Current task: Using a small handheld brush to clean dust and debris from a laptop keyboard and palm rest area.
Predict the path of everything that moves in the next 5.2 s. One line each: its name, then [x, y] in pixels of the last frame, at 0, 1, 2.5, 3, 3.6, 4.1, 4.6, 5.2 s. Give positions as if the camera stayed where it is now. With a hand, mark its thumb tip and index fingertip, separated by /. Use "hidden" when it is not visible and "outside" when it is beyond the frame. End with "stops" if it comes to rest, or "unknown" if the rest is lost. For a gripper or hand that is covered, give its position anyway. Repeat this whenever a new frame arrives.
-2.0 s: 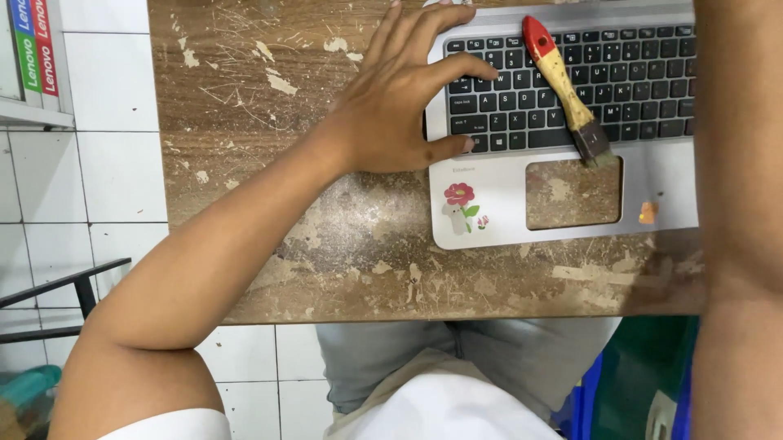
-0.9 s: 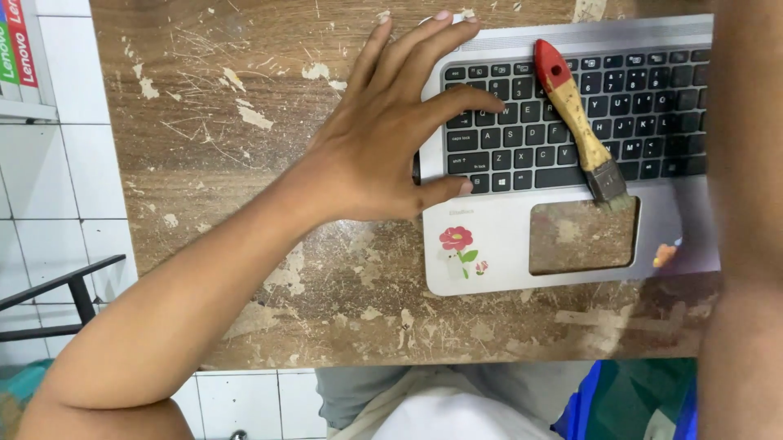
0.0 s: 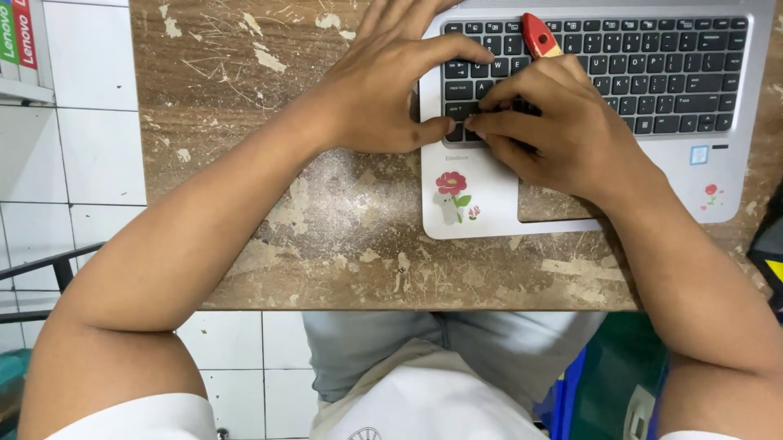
left hand: [448, 128]/[490, 63] [444, 130]/[495, 38] [476, 151]/[484, 113] [476, 144]/[470, 120] [474, 138]/[449, 121] [469, 138]/[463, 118] [471, 131]/[461, 116] [475, 111]/[472, 106]
right hand: [477, 130]/[473, 123] [474, 150]/[466, 143] [491, 141]/[493, 121] [488, 136]/[492, 123] [478, 128]/[492, 113] [478, 116]/[494, 109] [490, 101]/[504, 116] [486, 102]/[506, 104]

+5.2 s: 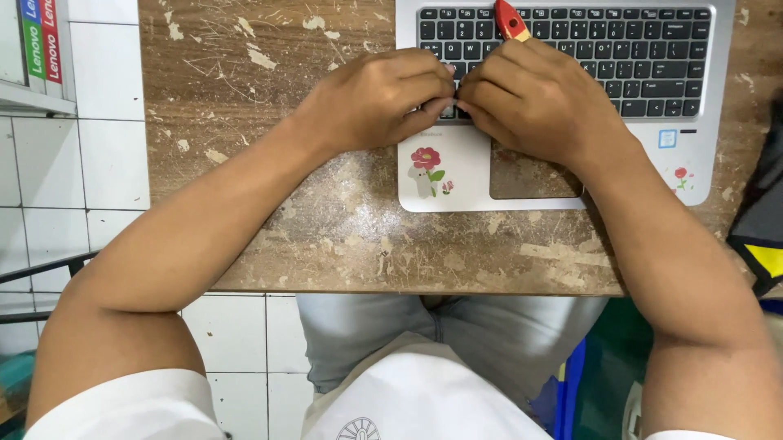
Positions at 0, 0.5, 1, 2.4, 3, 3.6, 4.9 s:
small wooden brush with red-tipped handle: [531, 55] [531, 55] [531, 55] [513, 116] [508, 116] [522, 117] [532, 106]
small square keycap: hidden [454, 101] [468, 165] stops
left hand: [448, 101]/[446, 97] [449, 96]/[450, 91] [446, 84]/[451, 86] [471, 145]/[448, 9] [477, 141]/[445, 8] [465, 144]/[446, 7] [462, 144]/[454, 31]
right hand: [459, 93]/[477, 95] [458, 97]/[470, 94] [488, 109]/[485, 96] [481, 130]/[487, 119] [475, 136]/[490, 128] [486, 144]/[487, 136] [495, 120]/[503, 117]

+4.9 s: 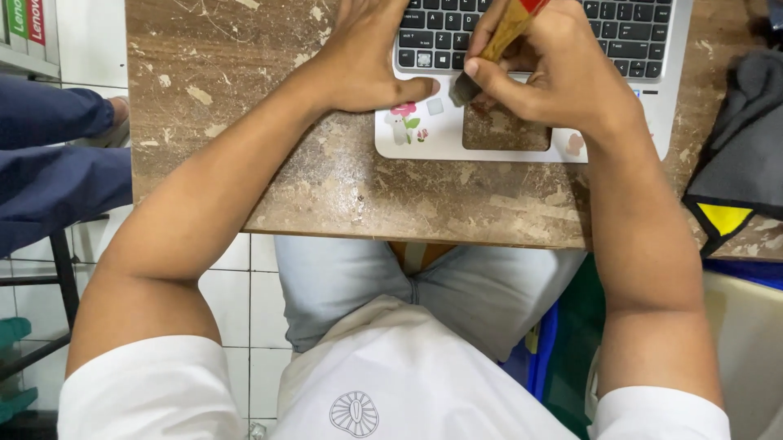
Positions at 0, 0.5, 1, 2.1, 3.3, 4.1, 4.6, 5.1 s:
small wooden brush with red-tipped handle: [499, 44] [482, 56] [469, 71] [475, 59] [502, 47] [503, 57] [485, 65] [492, 64]
left hand: [439, 94]/outside [433, 106]/outside [446, 113]/outside [443, 112]/outside [438, 110]/outside [441, 111]/outside [437, 103]/outside [448, 104]/outside
right hand: [466, 61]/[474, 58] [447, 83]/[454, 81] [429, 91]/[462, 83] [436, 84]/[460, 71] [451, 70]/[465, 57] [447, 80]/[465, 72] [438, 89]/[454, 74] [442, 82]/[461, 76]

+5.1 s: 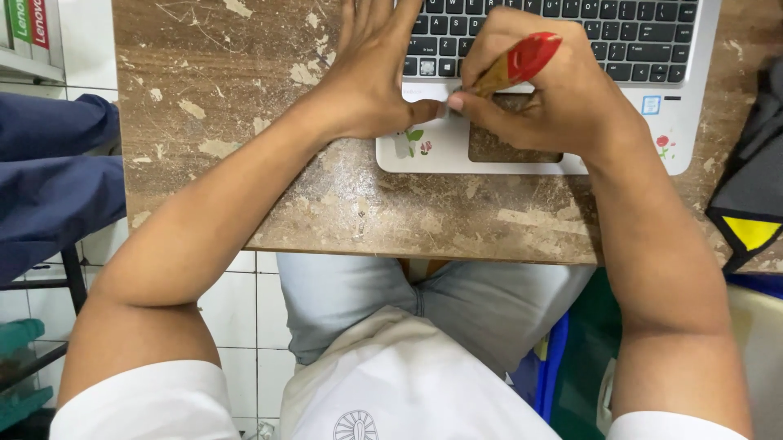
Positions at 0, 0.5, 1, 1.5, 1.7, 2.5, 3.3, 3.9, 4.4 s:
small wooden brush with red-tipped handle: [498, 76] [475, 92] [478, 78] [499, 63] [509, 61] [505, 71] [471, 82] [471, 84] [472, 77]
left hand: [452, 115]/outside [449, 118]/outside [448, 118]/outside [451, 115]/outside [451, 113]/[433, 3] [432, 106]/[423, 39] [440, 111]/[424, 42] [443, 113]/[424, 55] [441, 112]/[424, 62]
right hand: [444, 96]/[464, 90] [437, 105]/[454, 93] [434, 104]/[453, 91] [451, 69]/[481, 67] [465, 69]/[489, 71] [456, 96]/[466, 89] [432, 97]/[461, 92] [427, 100]/[454, 88] [430, 95]/[457, 87]

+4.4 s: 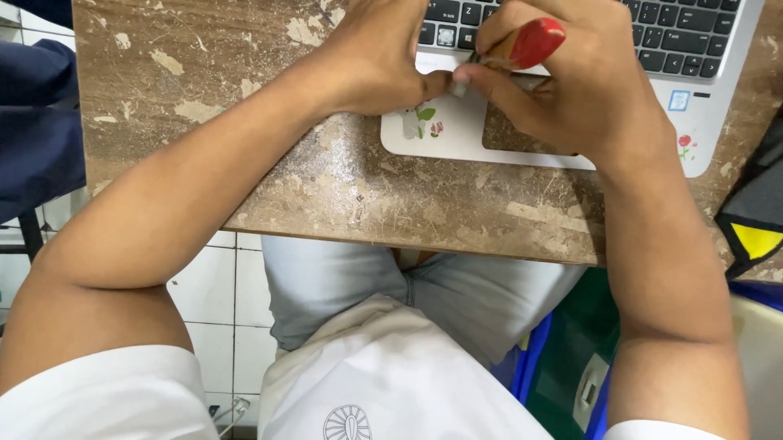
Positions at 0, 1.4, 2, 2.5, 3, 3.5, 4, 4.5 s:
small wooden brush with red-tipped handle: [503, 54] [521, 58] [513, 50] [540, 26] [545, 21] [546, 27] [554, 35] [519, 51]
left hand: [457, 92]/[443, 33] [453, 87]/[451, 31] [457, 92]/[455, 3] [459, 86]/[454, 26] [451, 81]/[449, 27] [451, 76]/[445, 41] [451, 88]/[450, 41] [453, 91]/[455, 46]
right hand: [451, 71]/[484, 64] [455, 78]/[487, 72] [453, 69]/[486, 72] [476, 37]/[512, 35] [490, 27]/[527, 27] [484, 38]/[511, 48] [486, 52]/[507, 55] [453, 67]/[481, 71]

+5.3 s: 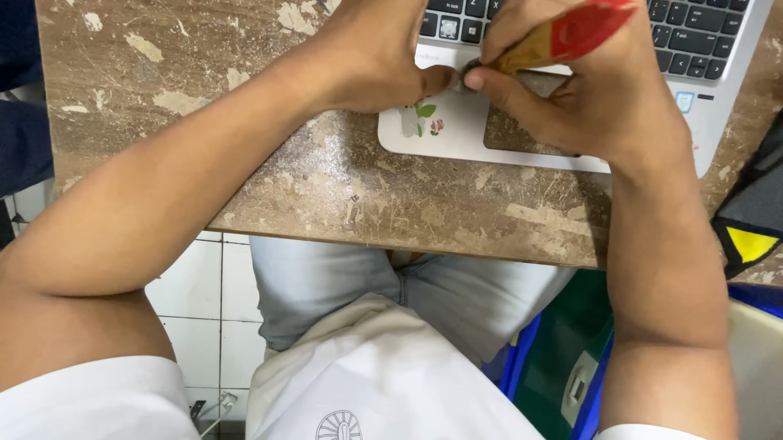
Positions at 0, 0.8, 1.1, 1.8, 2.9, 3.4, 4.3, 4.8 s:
small wooden brush with red-tipped handle: [536, 48] [531, 48] [536, 53] [558, 44] [548, 58] [567, 46] [535, 51] [545, 55]
left hand: [454, 84]/[452, 28] [452, 82]/[451, 39] [452, 81]/[456, 41] [450, 80]/[454, 44] [443, 96]/[447, 47] [452, 95]/[450, 29] [456, 97]/[458, 35] [455, 97]/[457, 22]
right hand: [470, 58]/[495, 62] [467, 62]/[501, 69] [464, 62]/[494, 59] [475, 61]/[502, 60] [472, 85]/[496, 79] [482, 72]/[508, 67] [480, 46]/[507, 58] [475, 79]/[492, 74]

